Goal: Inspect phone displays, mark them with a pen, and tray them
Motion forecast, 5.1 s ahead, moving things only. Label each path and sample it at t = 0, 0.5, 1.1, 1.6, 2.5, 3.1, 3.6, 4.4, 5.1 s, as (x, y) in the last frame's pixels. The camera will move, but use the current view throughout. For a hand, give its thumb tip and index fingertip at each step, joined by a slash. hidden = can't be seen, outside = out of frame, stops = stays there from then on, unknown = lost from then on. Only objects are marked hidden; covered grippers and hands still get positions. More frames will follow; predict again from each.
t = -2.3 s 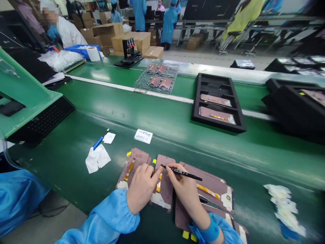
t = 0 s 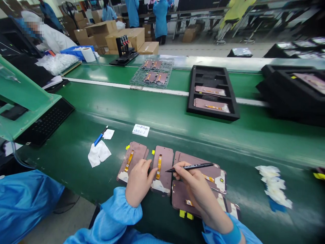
black marker pen: (190, 167) (194, 168) (194, 165) (189, 170) (145, 162) (165, 171) (178, 176) (189, 167) (174, 167)
pink phone display with orange cable: (162, 169) (164, 169) (134, 163) (132, 165) (116, 153) (132, 163) stops
pink phone display with orange cable: hidden hidden (157, 154) (157, 154) (150, 152) (158, 166) (163, 155) (161, 177) (161, 177)
left hand: (155, 168)/(154, 162) (154, 169)/(154, 159) (127, 161)/(127, 155) (128, 163)/(130, 156) (112, 157)/(111, 149) (127, 162)/(124, 155) (158, 172)/(152, 152) (157, 180)/(159, 172) (157, 179)/(157, 166)
right hand: (176, 165)/(175, 171) (180, 166)/(179, 171) (177, 163)/(177, 168) (171, 163)/(164, 162) (148, 156)/(143, 157) (163, 162)/(157, 167) (171, 168)/(163, 169) (169, 162)/(173, 169) (160, 164)/(161, 167)

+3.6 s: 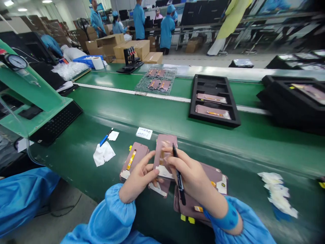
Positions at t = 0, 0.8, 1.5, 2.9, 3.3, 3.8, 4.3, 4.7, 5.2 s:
black marker pen: (179, 174) (191, 168) (176, 169) (191, 178) (205, 178) (186, 165) (180, 164) (179, 163) (192, 170)
pink phone display with orange cable: (165, 156) (163, 178) (163, 178) (166, 177) (137, 163) stops
left hand: (160, 171)/(155, 153) (159, 181)/(161, 173) (159, 180)/(159, 167) (156, 181)/(157, 163) (131, 160)/(130, 154) (161, 172)/(164, 164) (158, 172)/(164, 161) (158, 172)/(164, 161) (157, 172)/(161, 161)
right hand: (173, 167)/(165, 168) (171, 163)/(174, 171) (162, 165)/(163, 169) (176, 173)/(177, 181) (184, 171)/(185, 177) (171, 160)/(172, 164) (167, 158)/(168, 163) (167, 159)/(168, 163) (172, 163)/(174, 170)

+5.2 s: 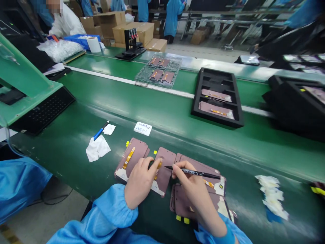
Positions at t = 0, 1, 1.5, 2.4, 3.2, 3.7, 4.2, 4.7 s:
black marker pen: (193, 172) (228, 187) (182, 165) (176, 163) (244, 205) hidden hidden hidden
pink phone display with orange cable: (162, 171) (130, 159) (127, 159) (127, 159) (127, 159) hidden hidden hidden
pink phone display with orange cable: hidden (163, 173) (163, 173) (163, 173) (164, 172) (137, 164) (155, 159) (149, 168)
left hand: (155, 170)/(159, 159) (126, 157)/(126, 150) (156, 170)/(162, 160) (156, 171)/(162, 159) (156, 165)/(152, 155) (132, 158)/(131, 150) (166, 164)/(159, 150) (195, 181)/(192, 179)
right hand: (173, 164)/(173, 170) (181, 173)/(182, 179) (166, 158)/(168, 161) (166, 158)/(167, 162) (181, 168)/(179, 173) (222, 190)/(215, 193) outside outside

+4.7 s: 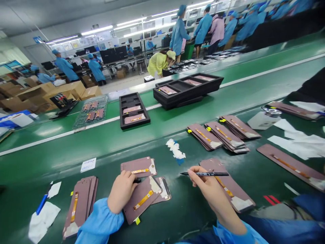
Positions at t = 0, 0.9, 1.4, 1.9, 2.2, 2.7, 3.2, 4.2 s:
black marker pen: (204, 174) (177, 164) (164, 169) (169, 171) (160, 169) (177, 148) (165, 159) hidden
black pen cap: (137, 180) (153, 190) (158, 193) (154, 191) (152, 177) (183, 141) hidden hidden
pink phone display with orange cable: (78, 207) (78, 207) (78, 207) (78, 207) (78, 207) (75, 209) (79, 214) (75, 225)
stack of pink phone displays: (84, 207) (84, 207) (84, 207) (84, 207) (84, 207) (84, 208) (91, 208) (92, 209)
left hand: (135, 182)/(135, 182) (151, 191)/(154, 188) (155, 195)/(160, 190) (154, 195)/(159, 190) (139, 194)/(140, 179) (77, 202)/(76, 196) (80, 212)/(76, 204) (75, 215)/(81, 203)
right hand: (188, 171)/(189, 175) (173, 170)/(172, 180) (161, 180)/(155, 188) (156, 184)/(149, 185) (171, 170)/(166, 175) (191, 156)/(187, 151) (112, 217)/(112, 209) (94, 214)/(96, 205)

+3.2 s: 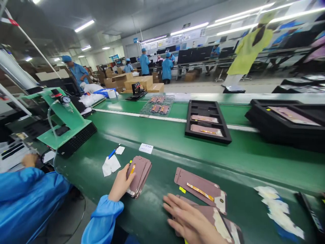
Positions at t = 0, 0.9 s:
pink phone display with orange cable: (136, 175) (138, 182)
stack of pink phone displays: (139, 176) (139, 183)
left hand: (134, 173)/(130, 165) (138, 174)/(139, 167)
right hand: (177, 206)/(168, 196) (144, 184)/(145, 178)

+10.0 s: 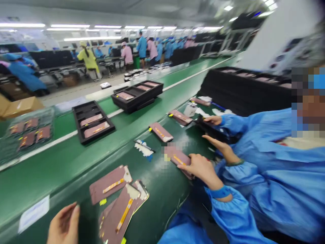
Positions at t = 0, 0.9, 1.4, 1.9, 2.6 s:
pink phone display with orange cable: (180, 161) (182, 165) (155, 178) (161, 175) (145, 188)
left hand: (80, 211)/(74, 208) (126, 235)/(124, 200) (144, 185)/(147, 167) (150, 178)/(153, 177) (154, 208)/(149, 172)
right hand: (179, 166)/(189, 160) (184, 168)/(186, 162) (168, 179)/(164, 179) (172, 180)/(170, 169) (150, 186)/(151, 178)

